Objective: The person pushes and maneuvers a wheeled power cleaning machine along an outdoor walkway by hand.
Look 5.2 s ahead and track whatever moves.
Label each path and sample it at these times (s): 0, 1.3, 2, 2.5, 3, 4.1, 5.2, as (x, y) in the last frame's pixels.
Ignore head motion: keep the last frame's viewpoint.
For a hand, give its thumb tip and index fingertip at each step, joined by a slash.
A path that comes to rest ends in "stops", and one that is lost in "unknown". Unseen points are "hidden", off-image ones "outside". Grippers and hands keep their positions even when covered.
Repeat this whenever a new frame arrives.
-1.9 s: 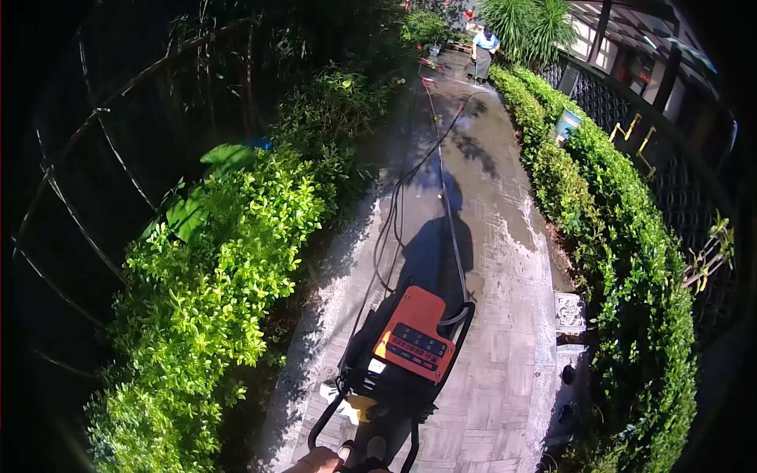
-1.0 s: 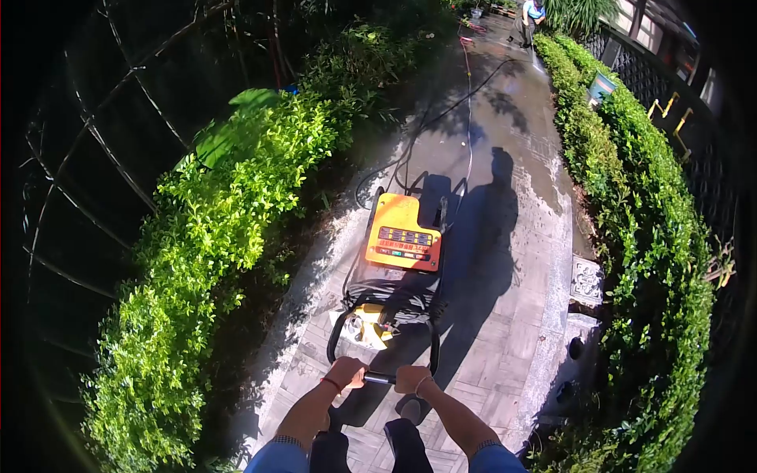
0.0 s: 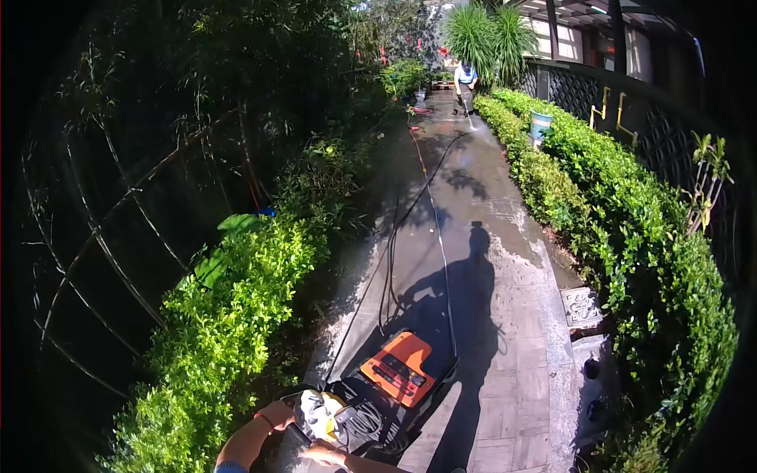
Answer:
orange and black wheeled pressure washer: (378, 396) (419, 418) (412, 451) outside outside outside outside
left hand: (286, 420)/(290, 419) outside outside outside unknown
right hand: (301, 450)/(317, 459) outside outside outside unknown

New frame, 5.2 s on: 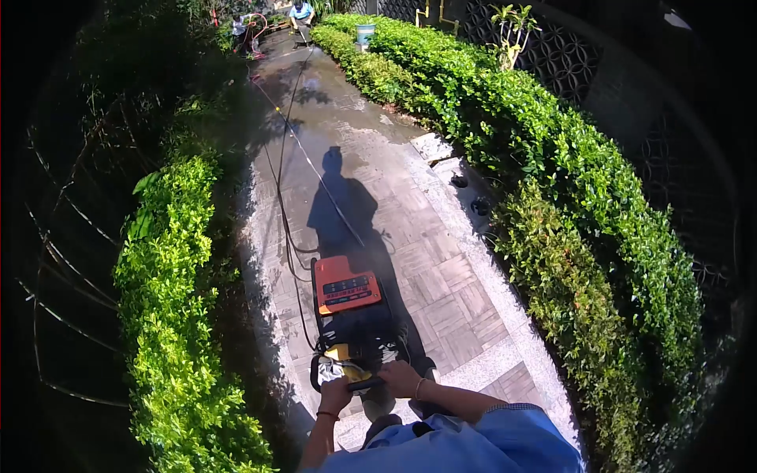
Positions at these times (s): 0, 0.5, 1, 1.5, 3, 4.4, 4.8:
orange and black wheeled pressure washer: (352, 317) (345, 317) (336, 330) (336, 330) (336, 330) (330, 316) (339, 316)
left hand: (354, 390)/(348, 388) (421, 347)/(411, 334) (431, 334)/(424, 335) (444, 190)/(440, 193) (502, 267)/(501, 273) (544, 378)/(545, 377) (514, 468)/(513, 466)
right hand: (391, 382)/(384, 373) (538, 373)/(539, 373) (521, 290)/(520, 293) (521, 241)/(521, 245) (495, 198)/(493, 198) (378, 381)/(375, 379) (372, 379)/(377, 375)

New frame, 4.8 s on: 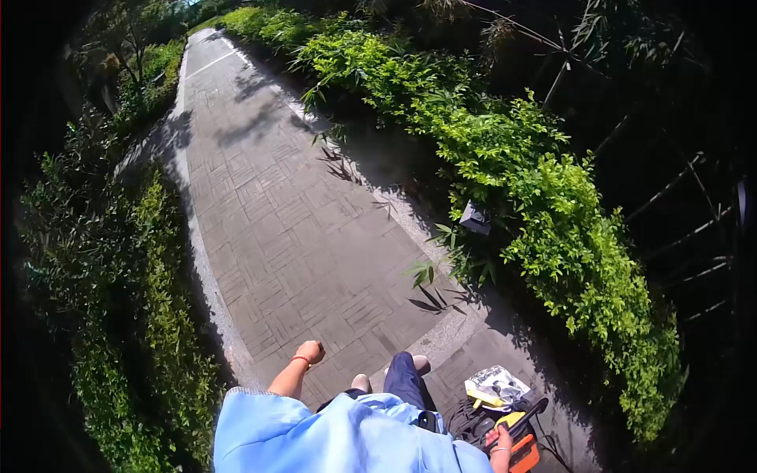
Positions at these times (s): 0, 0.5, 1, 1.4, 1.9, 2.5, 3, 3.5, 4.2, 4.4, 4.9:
orange and black wheeled pressure washer: (499, 428) (491, 441) (485, 443) (489, 443) (487, 443) (484, 443) (486, 441) (487, 442) (494, 437) (492, 442) (493, 431)
left hand: (322, 353)/(321, 353) (444, 323)/(439, 319) (527, 351)/(529, 350) (533, 407)/(546, 410) (528, 408)/(529, 408) (529, 412)/(528, 412) (533, 416)/(536, 417) (528, 414)/(534, 413) (523, 431)/(526, 433) (515, 436)/(519, 438) (517, 401)/(522, 399)

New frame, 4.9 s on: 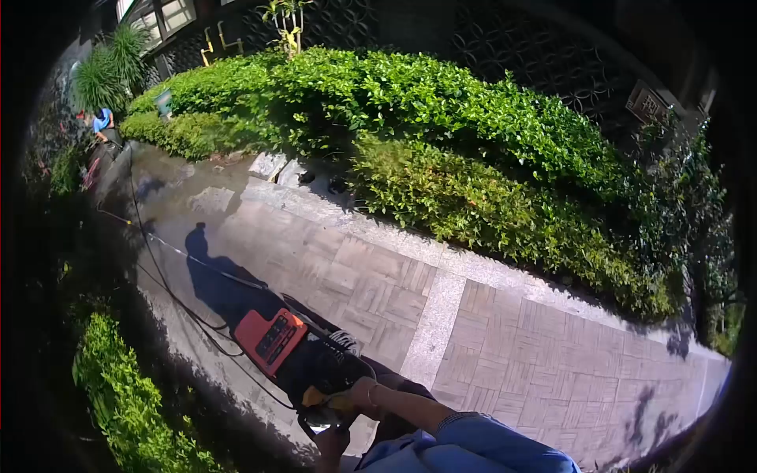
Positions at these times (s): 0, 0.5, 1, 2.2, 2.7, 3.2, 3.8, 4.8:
orange and black wheeled pressure washer: (296, 358) (277, 371) (256, 349) (247, 349) (250, 342) stops
left hand: (346, 429)/(340, 431) (361, 433)/(358, 434) (327, 413)/(327, 417) (312, 411)/(310, 408) (319, 408)/(309, 405) (327, 409)/(316, 410) stops
right hand: (363, 407)/(363, 401) (380, 416)/(379, 409) (355, 391)/(357, 385) (342, 386)/(342, 377) (334, 385)/(336, 378) (342, 386)/(342, 381) unknown

